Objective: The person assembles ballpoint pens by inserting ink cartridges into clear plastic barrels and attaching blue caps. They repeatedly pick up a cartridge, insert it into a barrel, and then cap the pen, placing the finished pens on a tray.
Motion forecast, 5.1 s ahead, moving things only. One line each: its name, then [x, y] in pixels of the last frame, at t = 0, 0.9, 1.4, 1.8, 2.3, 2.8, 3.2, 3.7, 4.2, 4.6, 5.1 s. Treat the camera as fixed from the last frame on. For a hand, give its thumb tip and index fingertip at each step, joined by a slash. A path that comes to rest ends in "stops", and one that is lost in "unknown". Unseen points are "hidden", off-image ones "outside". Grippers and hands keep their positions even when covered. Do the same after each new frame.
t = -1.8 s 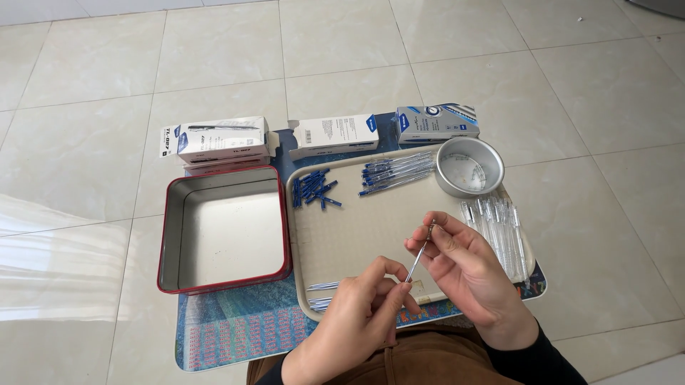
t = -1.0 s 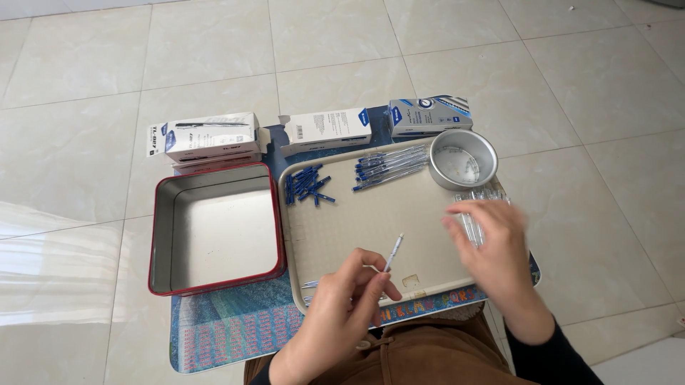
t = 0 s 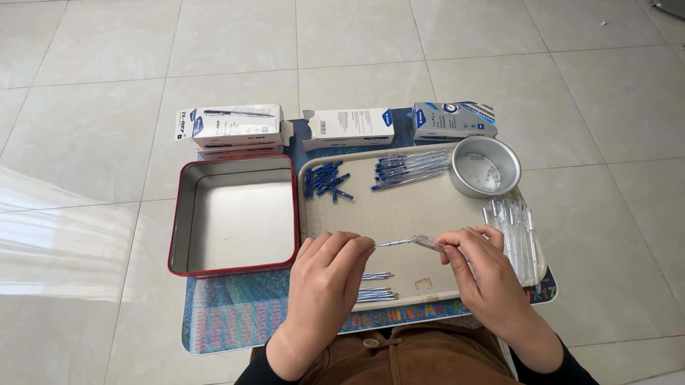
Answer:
clear pen barrel: [447, 250] [463, 243] [449, 240] [431, 238] [422, 240] [415, 244] [425, 241] [426, 245] [426, 243] [424, 245] [413, 245]
blue pen cap: hidden hidden hidden [378, 226] [372, 238] [378, 239] [379, 234] [400, 241] [397, 236] [398, 240] [403, 244]
left hand: [367, 246]/[369, 248] [344, 202]/[346, 175] [338, 198]/[343, 185] [368, 229]/[379, 225] [370, 236]/[371, 239] [377, 238]/[382, 239] [362, 238]/[364, 224] [385, 241]/[389, 234] [383, 243]/[385, 222] [394, 248]/[383, 242] [396, 244]/[398, 237]
right hand: [449, 250]/[436, 248] [448, 246]/[434, 230] [440, 244]/[434, 224] [423, 245]/[417, 227] [420, 246]/[409, 233] [417, 245]/[402, 237] [422, 243]/[410, 232] [415, 249]/[407, 229] [418, 250]/[413, 228] [411, 254]/[410, 237] [413, 255]/[412, 238]

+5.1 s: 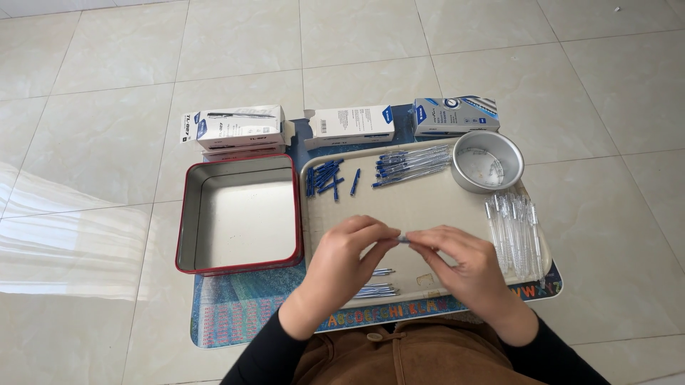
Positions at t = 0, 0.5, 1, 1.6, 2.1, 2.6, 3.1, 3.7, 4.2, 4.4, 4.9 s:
striped ink cartridge: hidden [357, 274] [357, 274] [357, 274] [357, 274] [358, 282] [355, 273] [354, 273] [355, 273] [367, 260] [410, 259]
small metal spring: hidden hidden hidden hidden hidden hidden hidden [475, 166] [477, 154] [466, 169] [449, 223]
left hand: [394, 239]/[396, 233] [384, 155]/[387, 161] [348, 182]/[353, 179] [337, 202]/[341, 189] [352, 286]/[344, 276] [346, 283]/[339, 285] [347, 275]/[341, 278] [344, 274]/[338, 277] [344, 274]/[337, 278] [356, 263]/[361, 257] [388, 277]/[406, 267]
right hand: [413, 250]/[411, 234] [505, 206]/[512, 187] [501, 205]/[508, 187] [481, 207]/[482, 197] [485, 162]/[475, 161] [481, 164]/[476, 167] [480, 155]/[474, 159] [472, 167]/[483, 160] [479, 151]/[474, 154] [471, 172]/[464, 163] [448, 229]/[443, 219]

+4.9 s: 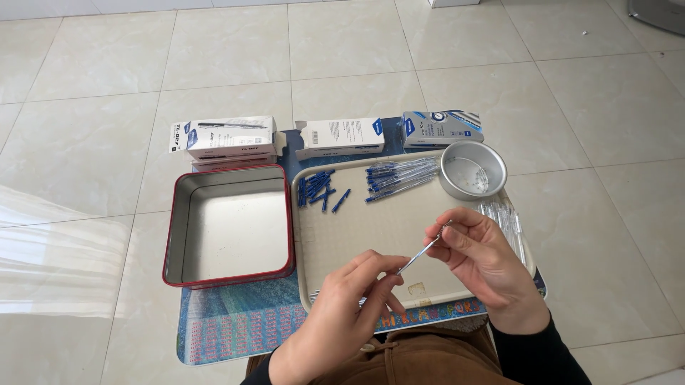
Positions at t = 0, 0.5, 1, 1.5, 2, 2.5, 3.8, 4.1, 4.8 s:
striped ink cartridge: [411, 261] [404, 269] [389, 259] [369, 243] [374, 248] hidden hidden hidden hidden
clear pen barrel: hidden hidden hidden [436, 248] [432, 250] [448, 242] [422, 231] stops
small metal spring: [445, 227] [431, 244] [410, 242] [390, 238] hidden hidden hidden hidden hidden
left hand: [391, 279]/[408, 269] [392, 280]/[410, 268] [375, 276]/[391, 264] [341, 255]/[358, 243] [340, 253]/[362, 245] [365, 237]/[361, 202] [430, 312]/[419, 323] [446, 321]/[440, 324] [442, 323]/[439, 326]
right hand: [445, 232]/[439, 223] [422, 254]/[423, 239] [466, 240]/[478, 234] [428, 255]/[433, 250] [426, 253]/[430, 251] [428, 255]/[434, 241] [417, 231]/[417, 228] stops

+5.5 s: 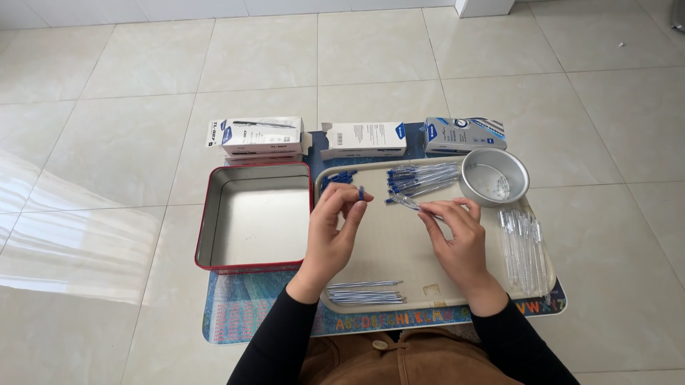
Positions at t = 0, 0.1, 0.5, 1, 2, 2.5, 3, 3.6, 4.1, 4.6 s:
clear pen barrel: [423, 211] [420, 213] [417, 219] [417, 219] [418, 223] [418, 221] [427, 194] [420, 175] hidden hidden
blue pen cap: [362, 195] [365, 200] [366, 204] [370, 206] [392, 211] [395, 212] [403, 193] [400, 178] hidden hidden
striped ink cartridge: [366, 283] [366, 283] [366, 283] [366, 283] [366, 283] [366, 283] [366, 283] [366, 283] [374, 297] [378, 287]
left hand: [364, 204]/[371, 199] [366, 206]/[372, 195] [372, 208]/[361, 189] [376, 211]/[371, 187] [377, 207]/[378, 200] [375, 202]/[378, 192] [352, 195]/[359, 187] [357, 209]/[360, 204] [364, 289]/[359, 289] [369, 285]/[364, 290]
right hand: [420, 215]/[418, 206] [418, 217]/[416, 207] [412, 221]/[409, 211] [413, 221]/[408, 213] [413, 221]/[406, 214] [417, 219]/[407, 213] [428, 198]/[423, 192] [417, 179]/[411, 173] [499, 199]/[492, 194] [493, 206]/[484, 202]

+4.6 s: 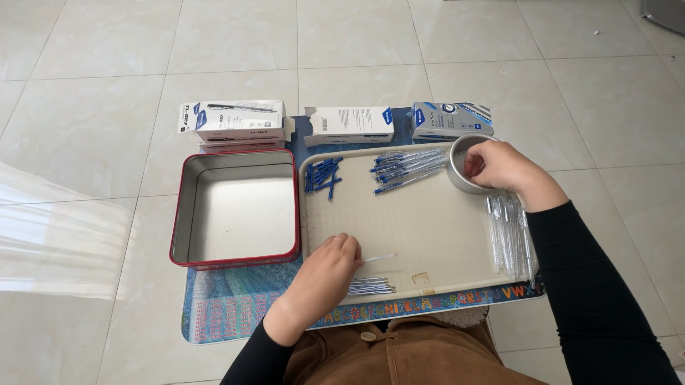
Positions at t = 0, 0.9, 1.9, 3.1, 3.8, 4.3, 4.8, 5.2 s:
striped ink cartridge: [366, 260] [381, 262] [430, 244] [412, 252] [388, 226] [394, 232] [405, 237] hidden
clear pen barrel: hidden hidden hidden [497, 236] [461, 232] [459, 234] [455, 242] [492, 225]
small metal spring: hidden hidden [460, 223] [439, 235] [410, 219] [416, 227] hidden hidden
left hand: [357, 259]/[352, 265] [370, 264]/[361, 267] [406, 262]/[427, 251] [400, 263]/[411, 255] [369, 237]/[380, 229] [371, 239]/[382, 232] [416, 250]/[428, 212] [339, 202]/[334, 193]
right hand: [476, 180]/[468, 177] [480, 180]/[471, 180] [468, 221]/[464, 218] [489, 225]/[501, 227] [455, 240]/[458, 225] [457, 237]/[455, 230] [443, 246]/[438, 235] [478, 234]/[477, 224]

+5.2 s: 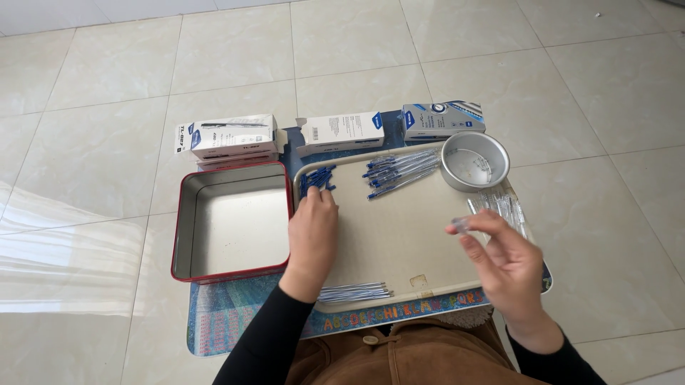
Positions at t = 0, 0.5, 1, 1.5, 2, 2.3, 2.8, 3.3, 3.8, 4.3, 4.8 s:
clear pen barrel: [475, 229] [444, 237] [425, 235] [394, 250] [395, 250] [399, 253] [400, 259] [422, 249] [421, 249] [414, 249] [414, 248]
blue pen cap: hidden [345, 197] [350, 214] [374, 220] [327, 200] [308, 207] stops
blue pen cap: hidden [348, 201] [359, 223] [384, 226] [392, 222] [398, 227] [401, 238] [372, 262] [367, 256] [369, 250] [390, 249]
left hand: [330, 212]/[324, 203] [343, 226]/[336, 230] [342, 223]/[347, 218] [365, 232]/[368, 220] [326, 218]/[334, 206] [357, 226]/[361, 215] [387, 249]/[394, 233] [351, 268]/[354, 265] [348, 262]/[350, 257] [358, 258]/[347, 242] [377, 265]/[373, 258]
right hand: [462, 239]/[460, 229] [440, 245]/[437, 235] [423, 243]/[418, 234] [390, 254]/[378, 248] [393, 254]/[381, 251] [395, 257]/[384, 252] [395, 265]/[389, 263] [424, 254]/[418, 245] [422, 254]/[415, 246] [414, 254]/[406, 248] [417, 255]/[408, 240]

